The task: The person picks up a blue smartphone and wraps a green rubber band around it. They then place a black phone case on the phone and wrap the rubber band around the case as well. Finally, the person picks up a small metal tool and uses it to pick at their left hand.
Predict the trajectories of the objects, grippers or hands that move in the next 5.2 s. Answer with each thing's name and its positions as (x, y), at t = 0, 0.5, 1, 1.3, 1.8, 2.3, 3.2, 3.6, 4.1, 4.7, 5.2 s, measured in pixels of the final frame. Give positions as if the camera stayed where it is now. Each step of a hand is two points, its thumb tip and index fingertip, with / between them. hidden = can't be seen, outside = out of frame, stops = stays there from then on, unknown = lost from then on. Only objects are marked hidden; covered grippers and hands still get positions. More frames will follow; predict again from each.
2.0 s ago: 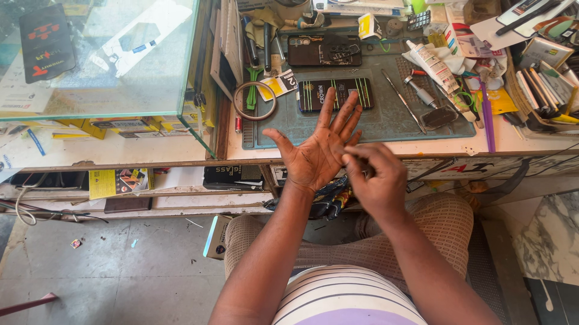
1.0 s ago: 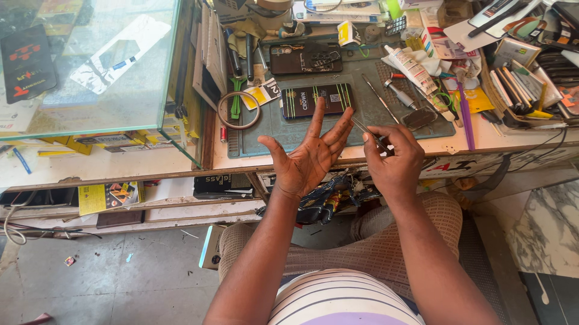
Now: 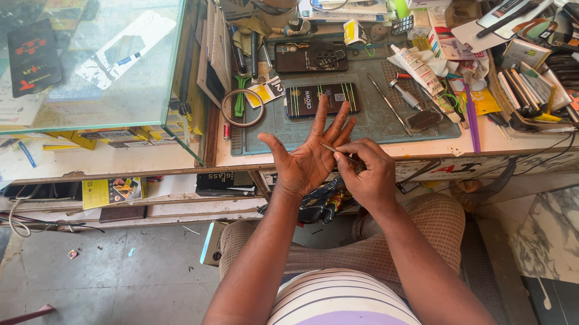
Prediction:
metal tweezers: (347, 157) (347, 156) (348, 157) (346, 159) (345, 160) (347, 161) (346, 162) (346, 160) (348, 162) (361, 161) (377, 164)
left hand: (255, 139)/(324, 96) (254, 140)/(321, 97) (255, 138)/(321, 97) (255, 137)/(323, 97) (256, 137)/(322, 97) (256, 136)/(323, 97) (257, 136)/(324, 97) (258, 136)/(324, 97) (258, 135)/(326, 98) (334, 142)/(335, 146) (278, 142)/(315, 109)
right hand: (337, 154)/(339, 150) (337, 154)/(341, 150) (339, 154)/(342, 151) (335, 158)/(339, 152) (335, 158)/(339, 153) (335, 159)/(340, 154) (333, 160)/(340, 155) (334, 158)/(341, 152) (336, 161)/(343, 156) (352, 161)/(361, 155) (370, 155)/(371, 144)

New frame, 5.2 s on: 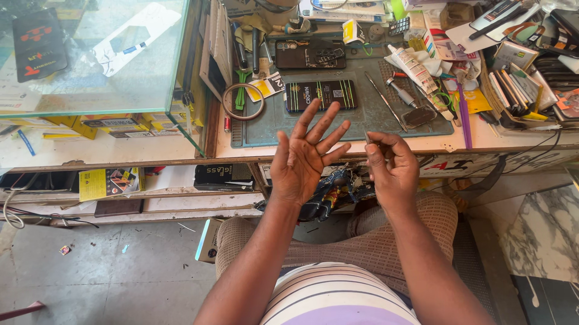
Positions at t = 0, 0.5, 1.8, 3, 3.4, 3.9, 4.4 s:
left hand: (281, 131)/(316, 102) (251, 141)/(306, 101) (269, 136)/(335, 122) (268, 134)/(339, 122) (267, 135)/(339, 122) (334, 145)/(337, 126) (355, 163)/(356, 146)
right hand: (368, 148)/(370, 137) (361, 150)/(364, 142) (365, 150)/(368, 144) (366, 151)/(370, 146) (366, 152)/(371, 148) (385, 144)/(373, 134) (401, 136)/(384, 145)

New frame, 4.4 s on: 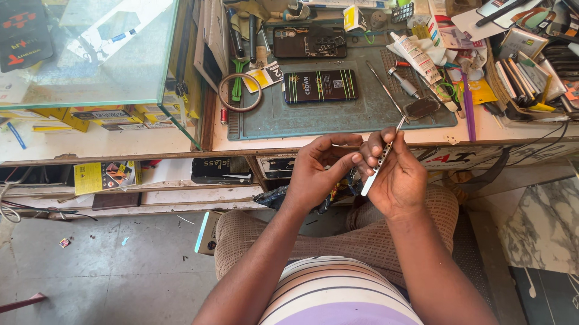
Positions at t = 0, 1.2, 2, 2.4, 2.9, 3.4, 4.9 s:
metal tweezers: (383, 156) (380, 167) (376, 169) (378, 167) (371, 169) (384, 156) (387, 89)
left hand: (357, 157)/(358, 139) (346, 154)/(343, 155) (335, 158)/(329, 157) (342, 158)/(338, 157) (340, 159)/(331, 155) (384, 240)/(388, 221) (317, 113)/(311, 120)
right hand: (405, 129)/(387, 139) (384, 152)/(367, 156) (387, 150)/(366, 153) (389, 148)/(369, 152) (377, 152)/(358, 157) (400, 138)/(381, 146) (385, 99)/(388, 80)

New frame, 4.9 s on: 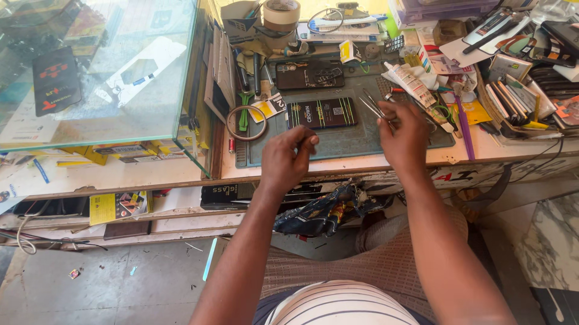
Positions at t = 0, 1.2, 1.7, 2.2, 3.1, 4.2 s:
metal tweezers: (381, 115) (343, 188) (324, 201) (330, 203) (328, 200) (327, 195)
left hand: (316, 140)/(311, 147) (328, 187)/(333, 177) (337, 203)/(337, 189) (344, 204)/(344, 188) (338, 198)/(339, 190) (336, 195)/(334, 185)
right hand: (379, 123)/(381, 106) (363, 183)/(355, 178) (434, 169)/(376, 146) (490, 201)/(423, 128) (486, 211)/(419, 131) (468, 196)/(413, 131)

